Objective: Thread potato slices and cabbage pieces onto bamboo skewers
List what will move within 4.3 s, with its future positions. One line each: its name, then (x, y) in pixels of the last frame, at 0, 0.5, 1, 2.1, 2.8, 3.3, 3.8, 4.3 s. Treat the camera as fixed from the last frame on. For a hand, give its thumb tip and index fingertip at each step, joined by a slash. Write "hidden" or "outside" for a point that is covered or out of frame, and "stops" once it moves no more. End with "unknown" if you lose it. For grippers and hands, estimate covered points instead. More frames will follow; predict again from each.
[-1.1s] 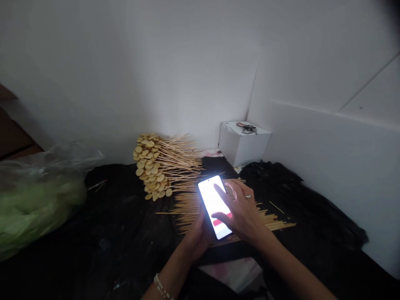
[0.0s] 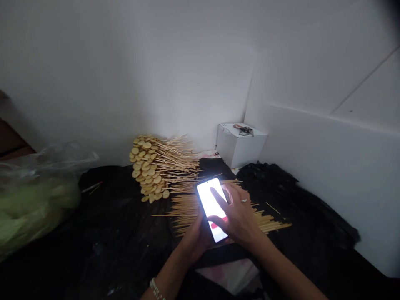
smartphone: (214, 209) (214, 209) (215, 210) (215, 210) (215, 210) (211, 208) (231, 197) (269, 188)
right hand: (209, 219)/(212, 190) (210, 218)/(214, 190) (212, 216)/(216, 188) (221, 225)/(226, 198) (218, 226)/(222, 201) (207, 228)/(229, 198) (231, 210)/(248, 189) (270, 201)/(282, 180)

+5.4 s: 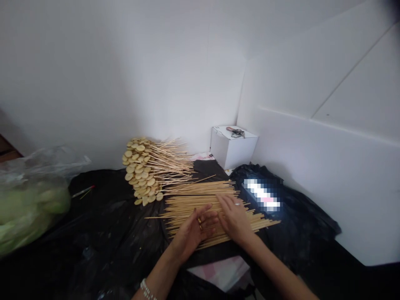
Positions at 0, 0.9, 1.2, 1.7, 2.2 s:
left hand: (198, 209)/(210, 207) (172, 206)/(179, 203) (162, 260)/(169, 244) (123, 288)/(130, 260) (115, 266)/(125, 248)
right hand: (223, 212)/(217, 197) (187, 297)/(184, 263) (194, 278)/(186, 276) (204, 248)/(192, 243) (174, 241)/(165, 235)

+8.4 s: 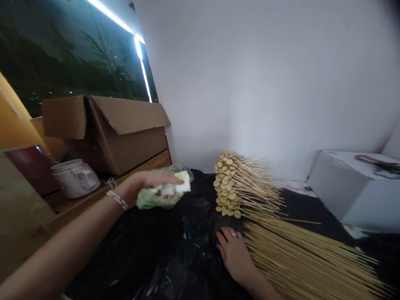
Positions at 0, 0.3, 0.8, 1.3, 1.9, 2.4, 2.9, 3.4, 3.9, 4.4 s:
pale cabbage leaf piece: (182, 181) (225, 212) (236, 214) (237, 216) (232, 217) (232, 215) (235, 214) (238, 219) (245, 219) (241, 220)
small bunch of cabbage pieces: (168, 191) (216, 225) (220, 227) (215, 224) (215, 231) (215, 228) (219, 232) (224, 239) (223, 253) (223, 253)
left hand: (186, 184)/(182, 196) (224, 211)/(229, 228) (226, 213)/(234, 227) (224, 210)/(229, 215) (229, 214)/(228, 211) (223, 213)/(226, 209) (230, 216)/(228, 207) (235, 218)/(232, 215) (237, 224)/(236, 230) (234, 219)/(236, 222)
right hand: (221, 242)/(215, 233) (239, 215)/(231, 214) (238, 216)/(236, 212) (240, 217)/(238, 210) (238, 221)/(236, 217) (244, 217)/(245, 212) (246, 215)/(245, 208) (240, 220)/(239, 213) (246, 217)/(246, 213) (243, 218)/(243, 212)

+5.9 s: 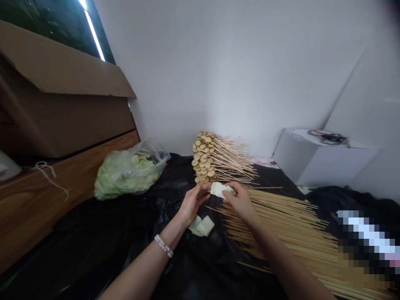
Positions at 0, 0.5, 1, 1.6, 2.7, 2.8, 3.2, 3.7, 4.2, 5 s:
pale cabbage leaf piece: (221, 190) (218, 193) (213, 199) (212, 194) (214, 199) stops
left hand: (201, 183)/(211, 185) (208, 189)/(210, 182) (208, 190)/(211, 181) (213, 194)/(211, 188) (215, 201)/(215, 195) (215, 201)/(215, 197) (215, 200)/(215, 195) (214, 196)/(216, 194) (215, 197)/(213, 195) (215, 200)/(217, 196)
right hand: (222, 192)/(222, 188) (223, 196)/(217, 183) (218, 202)/(210, 183) (220, 194)/(218, 183) (217, 200)/(217, 201) (218, 200)/(217, 201) (218, 200)/(216, 205) (218, 198)/(215, 199) (219, 199)/(218, 201) (219, 193)/(215, 191)

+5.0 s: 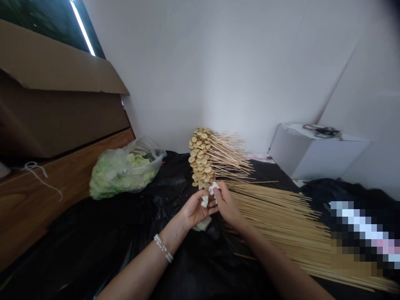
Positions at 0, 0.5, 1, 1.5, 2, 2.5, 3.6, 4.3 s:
pale cabbage leaf piece: (209, 194) (197, 187) (189, 187) (197, 189) (198, 189) (197, 187) stops
bamboo skewer: hidden hidden (233, 211) (234, 200) stops
left hand: (211, 195)/(214, 192) (195, 183)/(198, 180) (190, 182)/(193, 181) (197, 183)/(198, 183) (199, 181)/(201, 183) (199, 183)/(197, 184) (201, 184)/(199, 180) (198, 181)/(196, 181)
right hand: (216, 188)/(211, 187) (221, 192)/(218, 191) (216, 202)/(215, 206) (214, 193)/(212, 194) (217, 191)/(215, 192) stops

